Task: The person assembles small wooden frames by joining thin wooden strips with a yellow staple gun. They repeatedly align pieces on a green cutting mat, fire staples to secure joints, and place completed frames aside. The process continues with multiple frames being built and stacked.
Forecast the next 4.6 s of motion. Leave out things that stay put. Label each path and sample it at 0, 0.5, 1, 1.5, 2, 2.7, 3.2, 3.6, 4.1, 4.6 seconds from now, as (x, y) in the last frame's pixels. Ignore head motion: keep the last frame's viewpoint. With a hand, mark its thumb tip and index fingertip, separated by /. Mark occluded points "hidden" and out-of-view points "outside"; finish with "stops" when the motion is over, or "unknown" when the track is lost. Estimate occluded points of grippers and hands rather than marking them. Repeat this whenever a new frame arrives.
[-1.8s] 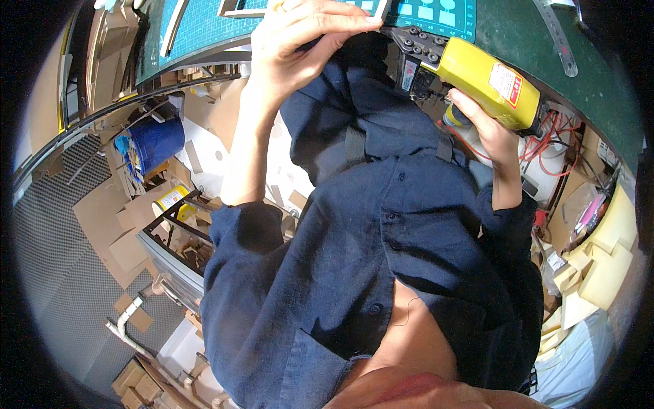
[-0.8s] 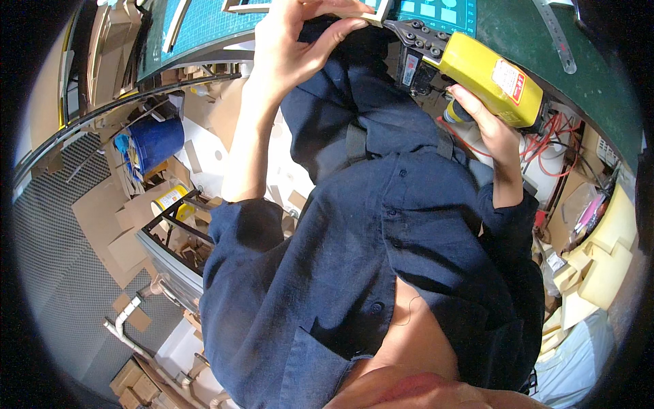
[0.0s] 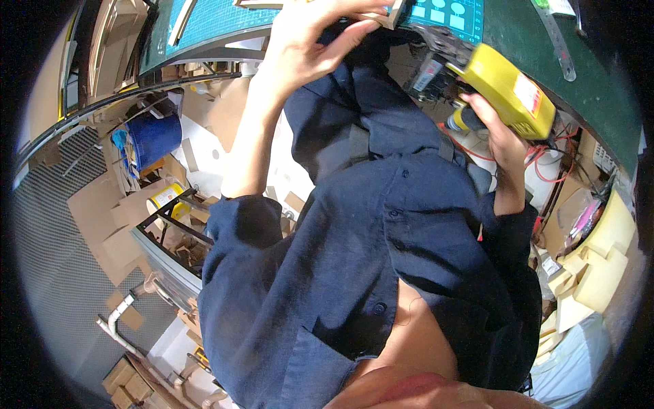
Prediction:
yellow staple gun: (498, 86) hidden (620, 106) (615, 105) hidden hidden (616, 105) stops
rectangular wooden frame: (322, 4) outside outside outside outside outside hidden outside outside outside
left hand: (366, 27)/(382, 3) (375, 13)/outside outside unknown

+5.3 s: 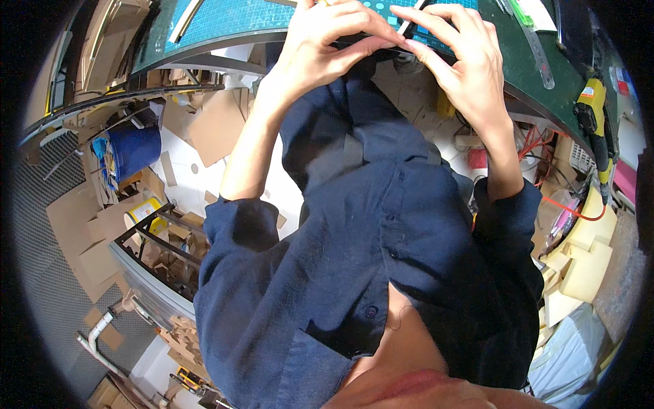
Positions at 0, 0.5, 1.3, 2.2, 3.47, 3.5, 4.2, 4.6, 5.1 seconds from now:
yellow staple gun: (592, 106) (592, 106) (592, 106) (599, 131) (467, 108) (467, 108) (469, 105) stops
rectangular wooden frame: (363, 6) (374, 20) (375, 21) (384, 21) (388, 25) stops
left hand: (380, 45)/(391, 37) (367, 38)/(387, 35) (368, 35)/(391, 34) (366, 37)/(388, 37) (359, 43)/(385, 38) stops
right hand: (413, 46)/(408, 14) (413, 48)/(404, 9) (396, 48)/(413, 18) (597, 152)/(611, 127) (429, 118)/(445, 89) (429, 118)/(444, 89) (432, 116)/(435, 92) (434, 113)/(435, 89) (434, 119)/(431, 99)

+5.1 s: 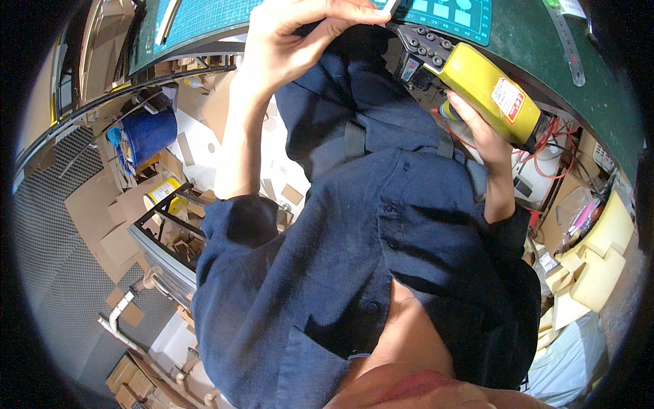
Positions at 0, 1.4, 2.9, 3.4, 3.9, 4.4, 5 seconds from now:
yellow staple gun: (483, 90) (488, 90) hidden hidden hidden hidden (622, 94)
rectangular wooden frame: (382, 5) (377, 8) (93, 191) (180, 337) (194, 321) hidden hidden
long thin wooden strip: (169, 16) (169, 16) (169, 16) (169, 16) (169, 16) (169, 16) outside
left hand: (350, 23)/(375, 19) (349, 20)/outside (72, 232)/(75, 198) (175, 338)/(175, 340) (192, 315)/(193, 320) (139, 279)/(141, 280) outside

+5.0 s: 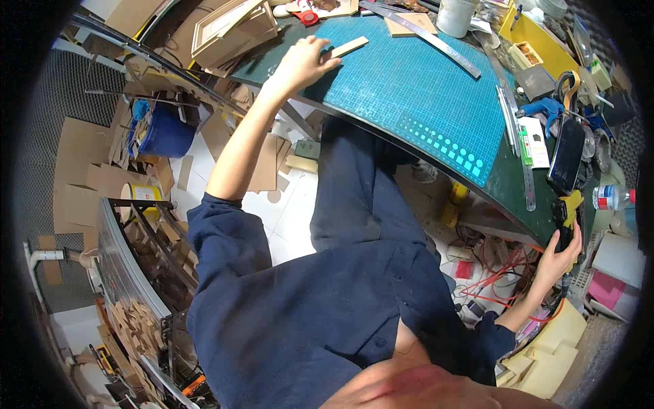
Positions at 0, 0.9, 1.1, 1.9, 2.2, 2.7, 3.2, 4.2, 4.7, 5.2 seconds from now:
long thin wooden strip: (339, 51) (340, 56) (345, 56) (487, 103) (492, 156) (479, 149) (475, 154) (470, 161) (467, 164) (464, 166)
short thin wooden strip: (233, 20) (252, 6) (257, 2) (403, 63) (420, 130) (421, 136) (422, 139) (429, 140) (440, 152) (444, 158)
left hand: (337, 60)/(327, 42) (257, 11)/(247, 11) (256, 5)/(247, 3) (372, 67)/(385, 51) (417, 136)/(442, 137) (432, 153)/(438, 147) (435, 167)/(446, 154) (442, 167)/(449, 162) (440, 164)/(455, 165) (436, 162)/(444, 165)
right hand: (563, 232)/(578, 222) (413, 77)/(399, 56) (370, 46)/(361, 33) (490, 126)/(489, 114) (489, 176)/(485, 167) (464, 172)/(466, 156) stops

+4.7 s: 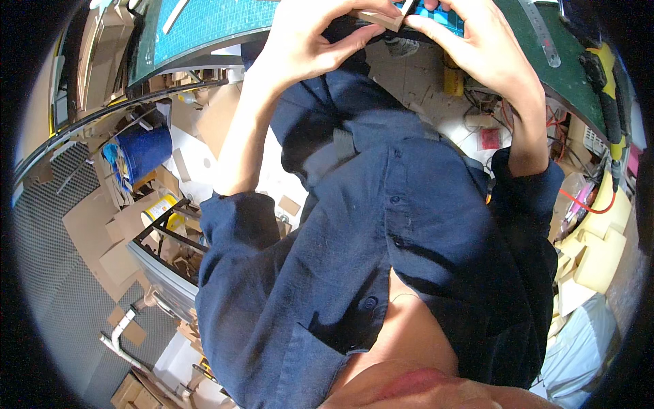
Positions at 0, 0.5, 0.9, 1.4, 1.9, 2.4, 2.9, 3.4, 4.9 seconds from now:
yellow staple gun: (602, 72) (602, 72) (602, 72) (602, 72) (602, 72) (602, 72) (602, 72) hidden (483, 90)
short thin wooden strip: (353, 11) (367, 17) (372, 18) (373, 18) (373, 19) (372, 20) (372, 20) (373, 20) (376, 24)
left hand: (376, 28)/(397, 19) (368, 27)/(381, 26) (377, 24)/(395, 20) (367, 29)/(386, 23) (371, 30)/(389, 25) (369, 30)/(383, 24) (371, 30)/(385, 26) (368, 28)/(385, 25) (358, 31)/(381, 29)
right hand: (415, 21)/outside (416, 22)/outside (415, 19)/outside (414, 21)/outside (418, 23)/outside (418, 22)/outside (554, 31)/(567, 10) unknown

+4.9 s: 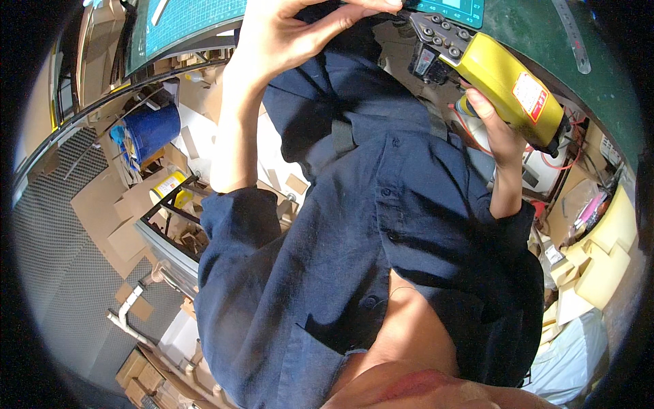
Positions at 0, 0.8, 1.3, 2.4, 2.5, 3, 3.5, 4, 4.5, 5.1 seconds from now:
yellow staple gun: (501, 84) (502, 84) (502, 83) (512, 85) (540, 102) hidden (630, 119) (625, 116) hidden hidden
short thin wooden strip: (376, 5) (386, 5) (385, 6) (383, 2) outside outside outside outside outside outside
long thin wooden strip: (160, 10) (160, 10) (160, 10) (160, 10) (160, 10) (160, 10) outside outside outside outside
left hand: (356, 13)/(382, 11) (362, 11)/outside (356, 11)/outside (365, 9)/outside (367, 15)/outside outside outside outside outside outside
right hand: (459, 92)/(458, 68) (461, 98)/(454, 75) (459, 92)/(457, 73) (477, 93)/(476, 75) (516, 118)/(520, 97) unknown

